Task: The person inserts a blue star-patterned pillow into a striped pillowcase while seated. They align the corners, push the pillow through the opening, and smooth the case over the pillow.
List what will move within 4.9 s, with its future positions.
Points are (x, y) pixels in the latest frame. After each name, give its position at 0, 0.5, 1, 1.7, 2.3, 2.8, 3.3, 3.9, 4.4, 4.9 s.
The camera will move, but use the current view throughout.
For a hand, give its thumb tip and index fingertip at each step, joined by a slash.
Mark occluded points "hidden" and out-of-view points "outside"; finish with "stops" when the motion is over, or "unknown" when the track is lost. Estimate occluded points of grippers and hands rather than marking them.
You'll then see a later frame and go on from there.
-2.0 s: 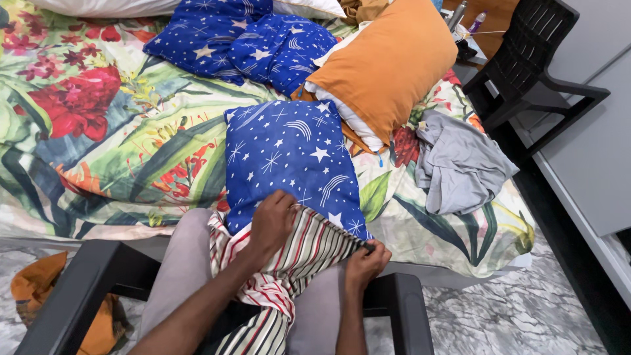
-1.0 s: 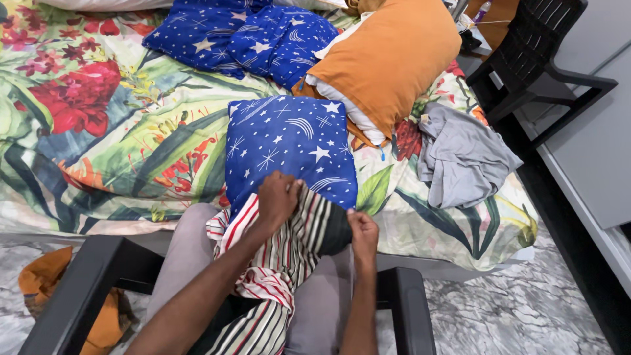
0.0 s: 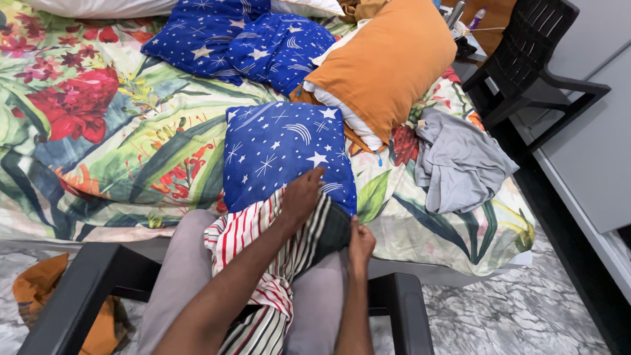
blue star-patterned pillow: (287, 160) (287, 160) (287, 160) (287, 160) (302, 146) (301, 146) (276, 112) (264, 181) (270, 176) (271, 160)
striped pillowcase: (281, 251) (283, 247) (279, 249) (285, 235) (282, 231) (272, 246) (312, 213) (266, 268) (267, 259) (268, 251)
left hand: (323, 181)/(323, 173) (315, 183)/(313, 178) (249, 225)/(248, 220) (249, 204)/(233, 189) (232, 191)/(217, 171) (334, 194)/(316, 182) (241, 162)/(251, 166) (207, 195)/(200, 190) (236, 205)/(229, 202) (252, 181)/(239, 176)
right hand: (356, 216)/(352, 232) (361, 197)/(364, 207) (347, 207)/(349, 212) (364, 211)/(366, 212) (362, 207)/(373, 212) (325, 204)/(334, 199) (211, 230)/(211, 185) (304, 221)/(313, 209) (312, 221)/(319, 218) (321, 190)/(331, 198)

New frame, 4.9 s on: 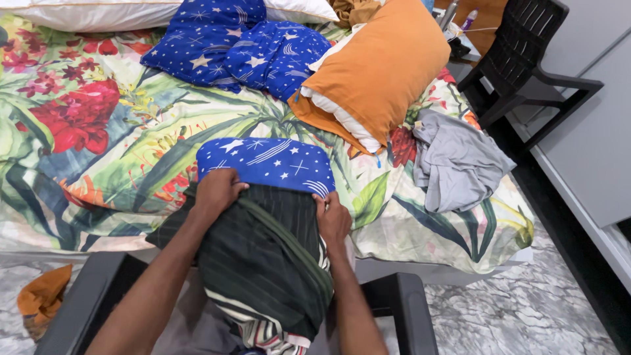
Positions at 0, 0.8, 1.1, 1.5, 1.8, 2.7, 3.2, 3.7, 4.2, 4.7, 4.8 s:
blue star-patterned pillow: (266, 166) (265, 166) (266, 172) (274, 173) (305, 128) (268, 178) (266, 146) (266, 161) (266, 161) (272, 155) (259, 163)
striped pillowcase: (266, 256) (266, 253) (268, 258) (280, 265) (298, 244) (297, 259) (286, 234) (291, 246) (293, 253) stops
left hand: (249, 188)/(236, 183) (199, 181)/(195, 180) (192, 195)/(188, 198) (228, 182)/(237, 186) (240, 186)/(243, 185) (271, 233)/(265, 220) (222, 182)/(228, 184) (251, 203)/(227, 183) (277, 207)/(277, 205) (280, 170)/(275, 167) (306, 185)/(298, 172)
right hand: (317, 194)/(328, 202) (350, 199)/(349, 198) (343, 213)/(346, 216) (343, 194)/(333, 198) (357, 132)/(346, 147) (327, 224)/(340, 200) (325, 177)/(336, 172) (357, 230)/(355, 215) (341, 185)/(350, 179) (345, 201)/(349, 208) (336, 206)/(342, 204)

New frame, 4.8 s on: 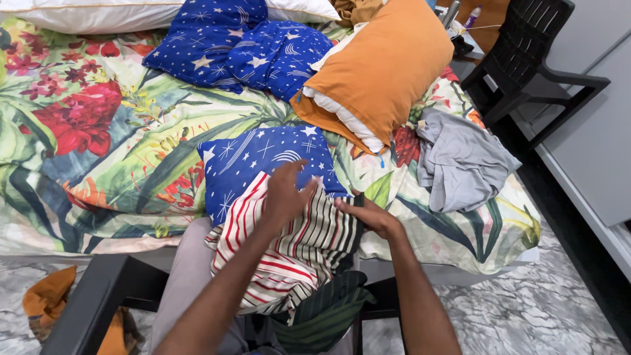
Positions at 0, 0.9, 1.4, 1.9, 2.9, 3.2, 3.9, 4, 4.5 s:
blue star-patterned pillow: (264, 160) (255, 141) (294, 114) (295, 156) (280, 170) (287, 165) (287, 165) (287, 165) (293, 161)
striped pillowcase: (294, 251) (294, 235) (296, 227) (299, 248) (313, 252) (315, 250) (300, 250) (304, 249) (294, 242)
left hand: (311, 182)/(303, 168) (259, 147)/(266, 154) (248, 128)/(260, 127) (289, 160)/(277, 144) (318, 162)/(314, 161) (273, 208)/(263, 206) (224, 179)/(223, 181) (241, 191)/(233, 192) (206, 184)/(205, 187)
right hand: (341, 203)/(346, 201) (356, 177)/(343, 173) (349, 188)/(336, 190) (350, 177)/(336, 178) (365, 208)/(368, 206) (385, 198)/(391, 195) (346, 201)/(351, 199) (354, 189)/(358, 189) (359, 207)/(357, 206)

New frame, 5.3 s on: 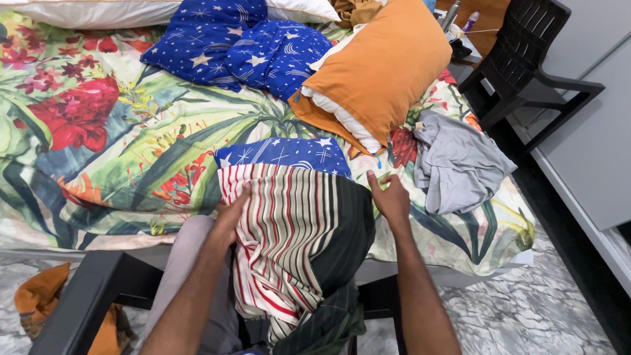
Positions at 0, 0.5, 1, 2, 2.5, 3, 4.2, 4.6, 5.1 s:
blue star-patterned pillow: (284, 156) (295, 149) (305, 120) (260, 159) (256, 171) (253, 175) (248, 157) (250, 157) (270, 148)
striped pillowcase: (298, 247) (302, 240) (323, 220) (278, 252) (285, 250) (289, 259) (265, 255) (265, 253) (287, 243)
left hand: (241, 186)/(237, 198) (253, 181)/(268, 182) (274, 170)/(289, 171) (224, 180)/(224, 176) (227, 199)/(235, 216) (231, 254)/(223, 215) (175, 188)/(174, 185) (175, 173)/(193, 175) (213, 171)/(234, 167)
right hand: (367, 178)/(382, 185) (343, 197)/(351, 188) (355, 162)/(371, 134) (300, 192)/(302, 171) (345, 173)/(348, 171) (337, 182)/(338, 182) (308, 204)/(319, 199) (300, 197)/(309, 199) (325, 173)/(328, 167)

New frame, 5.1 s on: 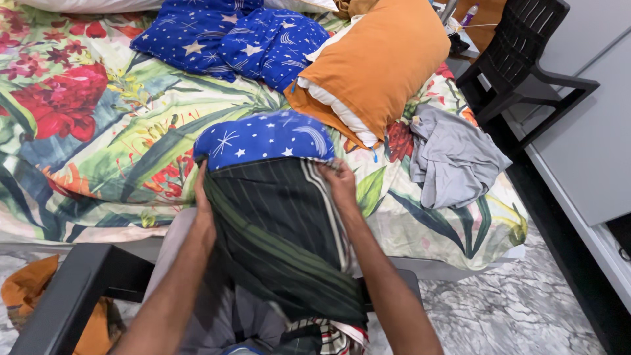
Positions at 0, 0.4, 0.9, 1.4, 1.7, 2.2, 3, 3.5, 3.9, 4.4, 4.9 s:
striped pillowcase: (281, 237) (288, 239) (286, 233) (283, 236) (284, 235) (282, 240) (280, 233) (276, 233) (275, 225) (279, 233) (273, 224)
left hand: (205, 162)/(227, 159) (210, 177)/(230, 176) (218, 174)/(185, 179) (210, 179)/(195, 176) (224, 198)/(205, 196) (211, 188)/(200, 179) (215, 190)/(216, 199) (231, 203)/(200, 201) (209, 182)/(206, 181) (232, 202)/(224, 192) (197, 192)/(210, 183)
right hand: (321, 167)/(323, 160) (312, 179)/(322, 154) (330, 188)/(331, 193) (316, 198)/(331, 186) (311, 191)/(332, 175) (309, 200)/(318, 192) (329, 174)/(332, 172) (318, 202)/(328, 205) (326, 177)/(330, 183) (304, 198)/(309, 173) (330, 168)/(334, 165)

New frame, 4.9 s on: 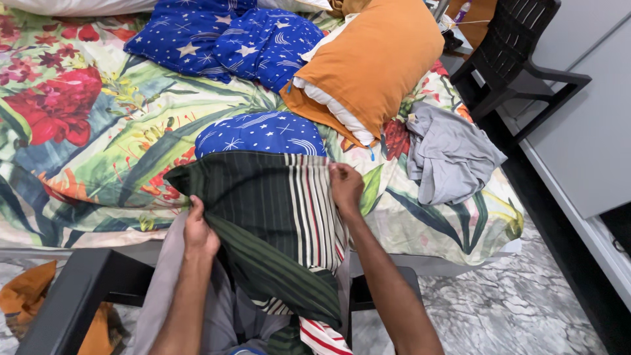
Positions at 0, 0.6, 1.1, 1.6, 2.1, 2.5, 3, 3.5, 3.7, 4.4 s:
striped pillowcase: (273, 227) (275, 232) (278, 230) (279, 226) (280, 232) (278, 228) (289, 239) (292, 266) (291, 254) (288, 255)
left hand: (196, 196)/(210, 186) (232, 214)/(218, 205) (235, 206)/(209, 187) (268, 272)/(271, 262) (264, 265)/(265, 253) (270, 238)/(267, 231) (208, 272)/(204, 266) (303, 262)/(302, 233) (248, 188)/(230, 172) (209, 159)/(207, 158)
right hand: (328, 169)/(332, 166) (319, 197)/(329, 202) (326, 185)/(344, 174) (333, 177)/(339, 176) (325, 186)/(344, 186) (301, 293)/(301, 261) (394, 225)/(394, 227) (339, 187)/(341, 179) (327, 186)/(332, 178) (322, 199)/(324, 174)

